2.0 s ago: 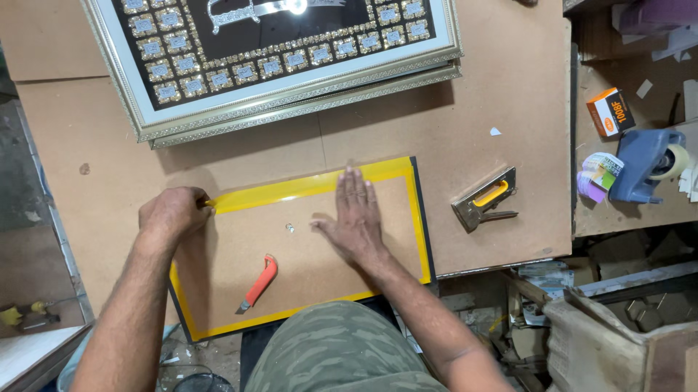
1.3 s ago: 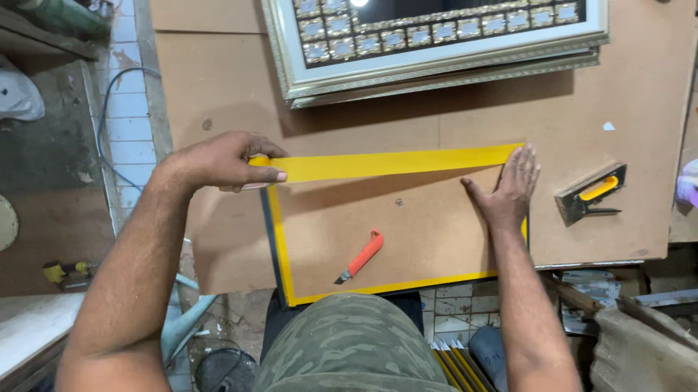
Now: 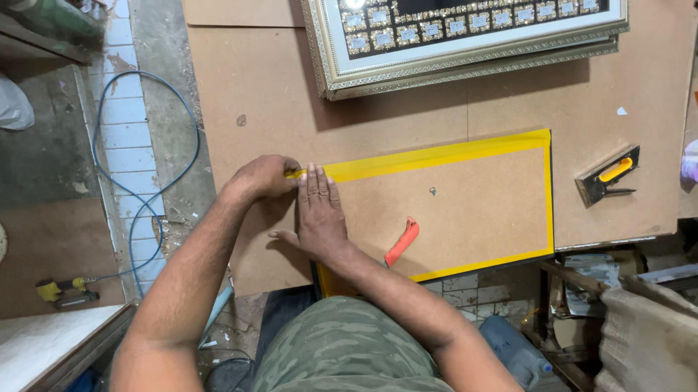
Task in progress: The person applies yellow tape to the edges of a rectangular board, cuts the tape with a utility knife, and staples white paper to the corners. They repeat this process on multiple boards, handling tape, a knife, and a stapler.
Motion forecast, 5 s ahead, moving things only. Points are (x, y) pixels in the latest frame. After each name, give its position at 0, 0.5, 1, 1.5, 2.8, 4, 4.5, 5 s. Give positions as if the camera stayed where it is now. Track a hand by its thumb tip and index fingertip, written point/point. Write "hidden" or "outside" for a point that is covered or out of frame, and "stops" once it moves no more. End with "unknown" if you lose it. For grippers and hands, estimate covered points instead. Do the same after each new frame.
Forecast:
rectangular framed board with yellow taped edges: (432, 213) (432, 213) (432, 213) (432, 213) (420, 223) (399, 220) (428, 217) (418, 219)
yellow tape roll: (290, 174) (286, 180) (286, 179) (236, 156) (253, 153) stops
red utility knife: (401, 243) (384, 255) (313, 209) (340, 226) (581, 81) stops
left hand: (300, 183)/(297, 172) (299, 188)/(294, 176) (300, 186)/(295, 173) (271, 159)/(270, 151) (323, 184)/(317, 180) (330, 205)/(305, 193) (522, 209)/(476, 175) (483, 273)/(499, 234)
right hand: (279, 234)/(308, 177) (388, 265)/(390, 247) (308, 223)/(318, 211) (334, 239)/(350, 236) (522, 148)/(525, 144) (645, 165)/(648, 178) outside outside

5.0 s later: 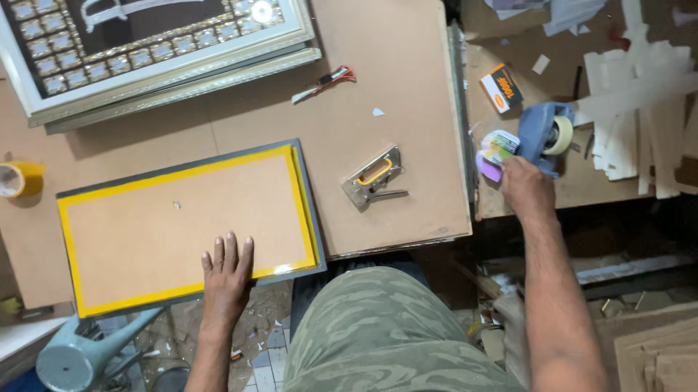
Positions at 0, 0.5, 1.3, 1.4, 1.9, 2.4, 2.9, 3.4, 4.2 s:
rectangular framed board with yellow taped edges: (188, 229) (63, 245) (77, 230) (80, 229) (60, 253) (139, 263) (158, 248) (154, 250) (152, 255)
metal staple gun with yellow grip: (373, 177) (373, 177) (373, 177) (373, 177) (373, 177) (373, 177) (373, 177) (383, 186) (323, 216)
white paper corner piece: hidden (376, 152) (285, 182) (280, 179) (278, 218) (280, 255) (293, 207) stops
left hand: (250, 279)/(248, 240) (243, 232)/(237, 212) (260, 198)/(253, 176) (260, 196)/(255, 174) (267, 237)/(265, 208) (183, 305)/(181, 271) (281, 248)/(269, 205) (301, 225)/(292, 207) (299, 222)/(289, 200)
right hand: (503, 163)/(503, 162) (400, 175)/(406, 168) (303, 192)/(315, 184) (301, 191)/(314, 182) (268, 229)/(287, 207) (297, 256)/(292, 249) (305, 216)/(299, 208) (373, 214)/(376, 182) (309, 222)/(324, 214)

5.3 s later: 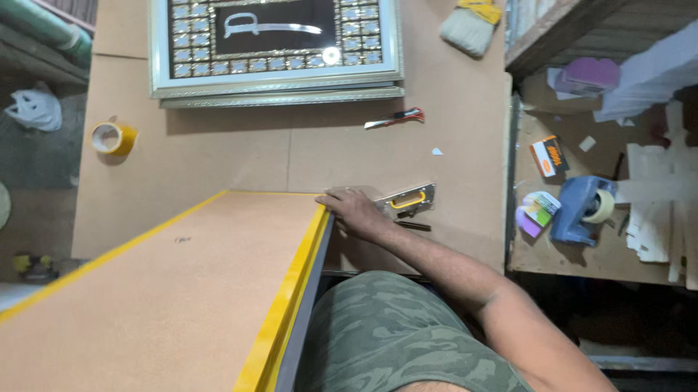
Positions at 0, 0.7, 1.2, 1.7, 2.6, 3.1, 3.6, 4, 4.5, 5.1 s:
rectangular framed board with yellow taped edges: (174, 294) (158, 307) (126, 332) (107, 382) (253, 326) (239, 239) (241, 247) (243, 247) (239, 241) (223, 255)
metal staple gun with yellow grip: (407, 203) (407, 203) (407, 203) (407, 203) (407, 203) (407, 203) (405, 220) (389, 241) (410, 228) (432, 205)
white paper corner piece: hidden hidden hidden hidden (269, 174) (183, 141) hidden hidden hidden hidden
white paper corner piece: hidden hidden (471, 141) (321, 244) outside (359, 243) (365, 241) (364, 239) (366, 241) hidden
right hand: (330, 216)/(315, 194) (542, 227)/(550, 212) (516, 156)/(520, 148) (356, 220)/(372, 190) outside/(385, 381) (370, 252)/(362, 248) (411, 243)/(414, 219) (383, 256)/(399, 247) (398, 247)/(415, 231) (377, 246)/(362, 228)

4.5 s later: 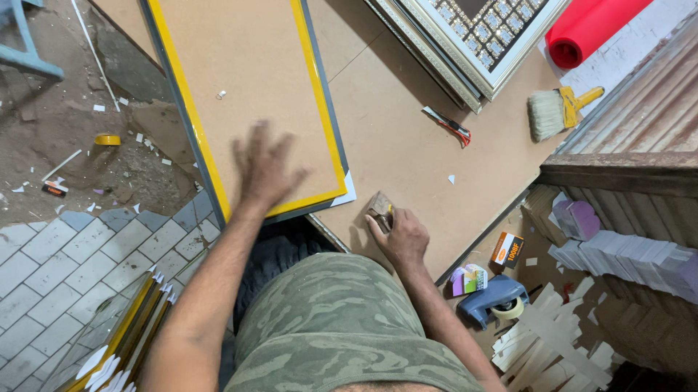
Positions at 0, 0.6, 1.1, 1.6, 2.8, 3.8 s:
rectangular framed board with yellow taped edges: (245, 85) (234, 80) (291, 97) (308, 47) (274, 30) (217, 87)
metal staple gun with yellow grip: (382, 211) (412, 209) stops
white paper corner piece: (346, 191) hidden hidden hidden hidden (363, 45)
white paper corner piece: hidden hidden hidden (499, 255) (415, 174) (352, 165)
left hand: (310, 171)/(290, 130) (258, 139)/(234, 124) (301, 115)/(295, 107) (432, 179)/(444, 163) (425, 177)/(440, 163) (317, 182)/(344, 150)
right hand: (368, 217)/(390, 216) (359, 201)/(364, 177) (462, 289)/(481, 285) (506, 274)/(508, 273) (414, 175)/(432, 173) (353, 177)/(354, 169)

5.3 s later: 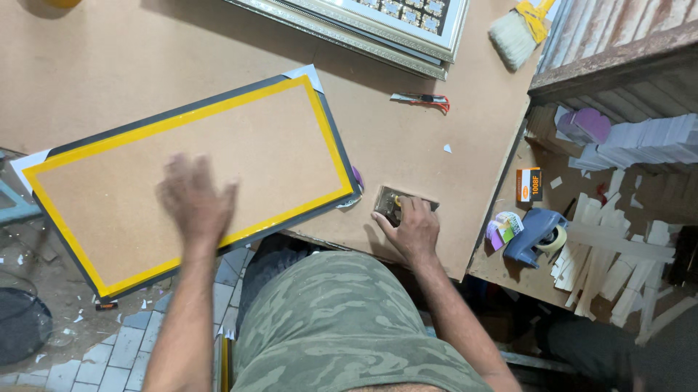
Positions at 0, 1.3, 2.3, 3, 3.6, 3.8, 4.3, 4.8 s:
metal staple gun with yellow grip: (401, 205) (468, 198) (449, 212) (452, 218) (452, 221) (454, 218) (486, 211) (469, 213)
strip of metal staples: hidden hidden hidden hidden hidden (591, 187) (535, 228) hidden
left hand: (237, 184)/(202, 156) (496, 214)/(490, 196) (467, 209)/(452, 194) (468, 212)/(454, 200) (469, 214)/(453, 201) (466, 214)/(456, 199) (506, 230)/(504, 203) (485, 220)/(481, 202)
right hand: (374, 217)/(398, 202) (502, 244)/(504, 239) (539, 186)/(545, 174) (547, 185)/(551, 175) (549, 190)/(559, 183) (562, 191)/(569, 191) (535, 243)/(551, 239) (554, 266)/(550, 235)

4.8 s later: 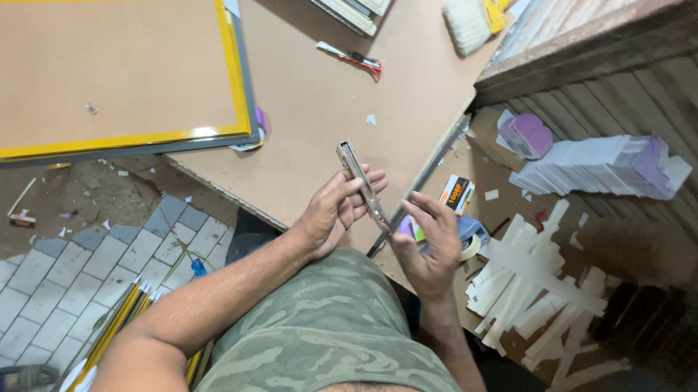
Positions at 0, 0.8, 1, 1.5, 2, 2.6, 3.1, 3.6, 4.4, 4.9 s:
rectangular framed board with yellow taped edges: (98, 65) (98, 65) (98, 65) (98, 92) (109, 99) (108, 102) (123, 88) (142, 60) outside hidden
metal staple gun with yellow grip: (361, 183) (349, 195) (310, 189) (318, 183) (292, 176) (275, 165) (302, 158) (301, 152) (298, 141) (309, 143)
white paper corner piece: (232, 7) (232, 7) (232, 7) outside (230, 2) (229, 2) outside outside hidden hidden
white paper corner piece: (255, 133) (255, 133) (255, 133) (260, 132) (258, 138) (258, 136) (233, 124) hidden hidden hidden
left hand: (355, 180)/(367, 168) (332, 178)/(336, 207) (290, 160)/(279, 155) (241, 141)/(244, 108) (236, 140)/(245, 120) (237, 139)/(240, 122) (160, 99)/(138, 45) outside outside unknown
right hand: (397, 237)/(410, 206) (361, 178)/(336, 179) (320, 164)/(305, 176) (293, 179)/(313, 183) (264, 174)/(288, 179) (243, 157)/(268, 167) (269, 153)/(298, 161) (210, 148)/(199, 119) (282, 146)/(289, 123) (387, 214)/(413, 207)

